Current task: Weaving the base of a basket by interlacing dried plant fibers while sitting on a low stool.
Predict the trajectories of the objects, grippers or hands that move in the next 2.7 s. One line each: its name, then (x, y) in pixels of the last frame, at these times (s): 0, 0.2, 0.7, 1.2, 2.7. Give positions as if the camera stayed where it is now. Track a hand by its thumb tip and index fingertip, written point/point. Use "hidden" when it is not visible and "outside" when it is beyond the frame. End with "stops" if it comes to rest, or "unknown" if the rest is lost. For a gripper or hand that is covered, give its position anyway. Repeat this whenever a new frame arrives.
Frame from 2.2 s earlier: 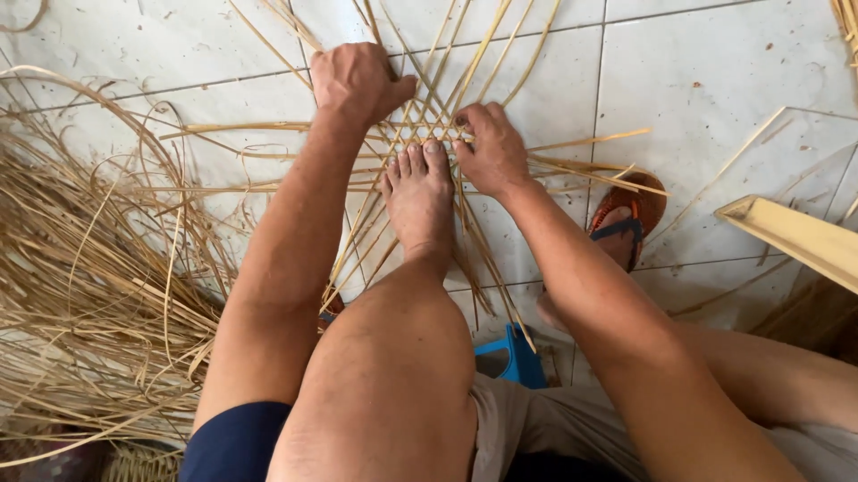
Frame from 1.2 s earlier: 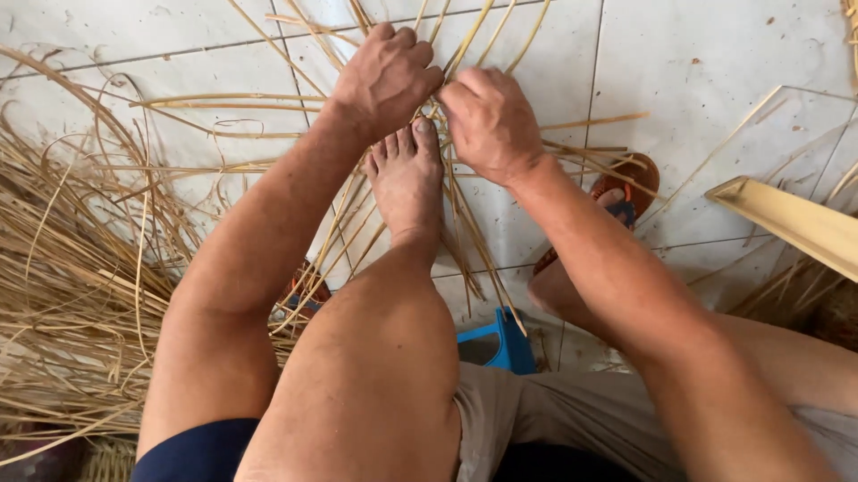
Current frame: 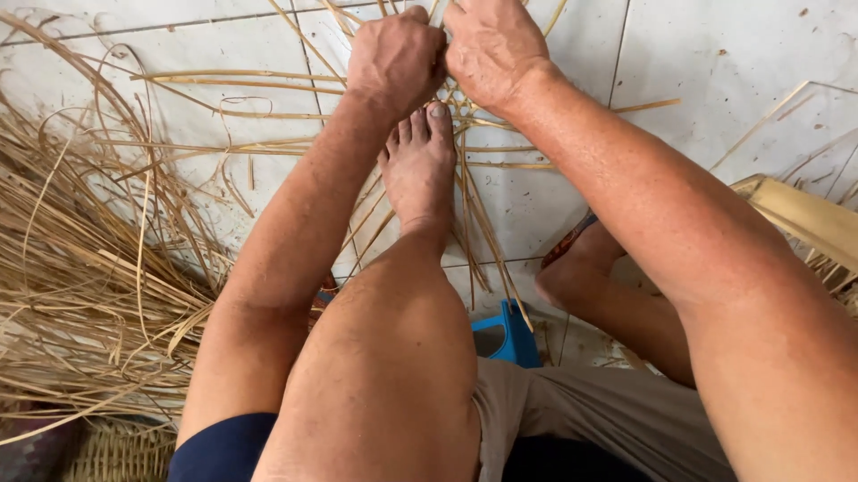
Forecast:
left hand: (442, 53)/(431, 60) (436, 55)/(433, 58) (439, 68)/(425, 62) (418, 57)/(420, 66) unknown
right hand: (472, 54)/(472, 63) (467, 62)/(464, 71) (463, 74)/(455, 68) (467, 77)/(444, 71) (474, 130)/(450, 75)

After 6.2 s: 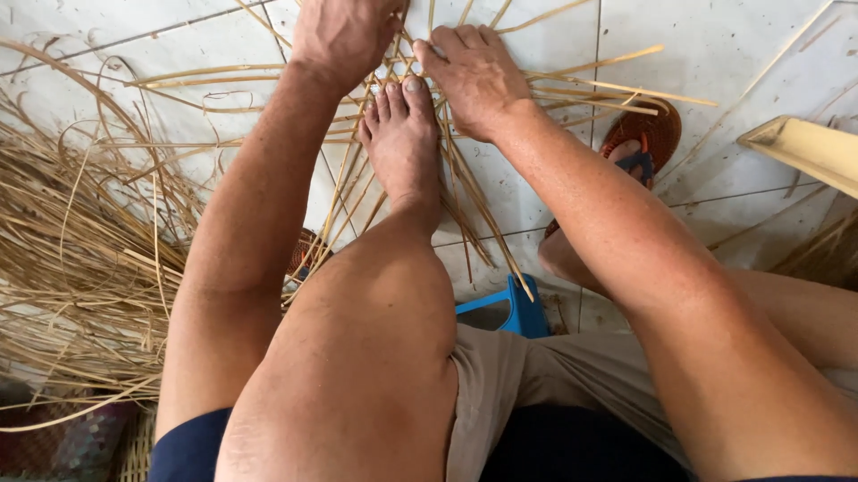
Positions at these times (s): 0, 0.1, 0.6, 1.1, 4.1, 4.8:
left hand: (394, 7)/(386, 10) (391, 11)/(380, 13) (382, 39)/(385, 48) (391, 55)/(395, 47) (385, 47)/(401, 45) (393, 47)/(389, 56)

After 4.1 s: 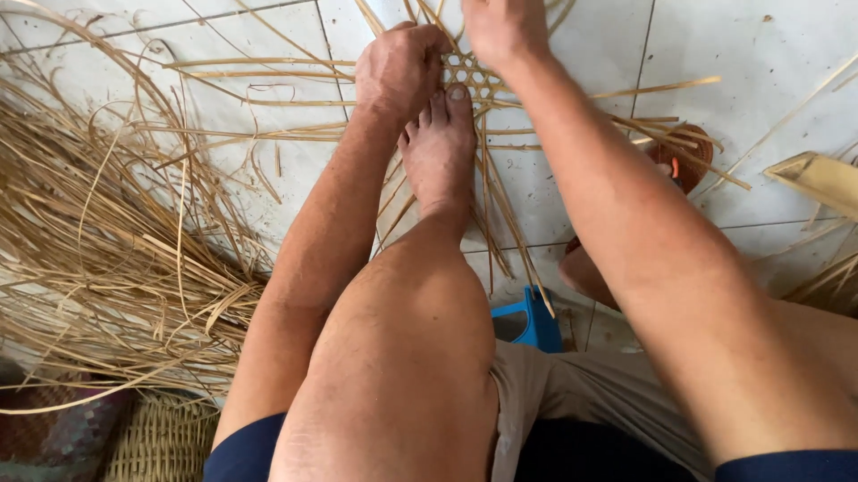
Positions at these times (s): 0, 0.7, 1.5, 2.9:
woven basket base of dried fiber strips: (459, 76) (458, 74) (458, 73) (446, 95)
left hand: (430, 50)/(445, 50) (437, 51)/(431, 60) (427, 52)/(445, 42) (419, 59)/(411, 66)

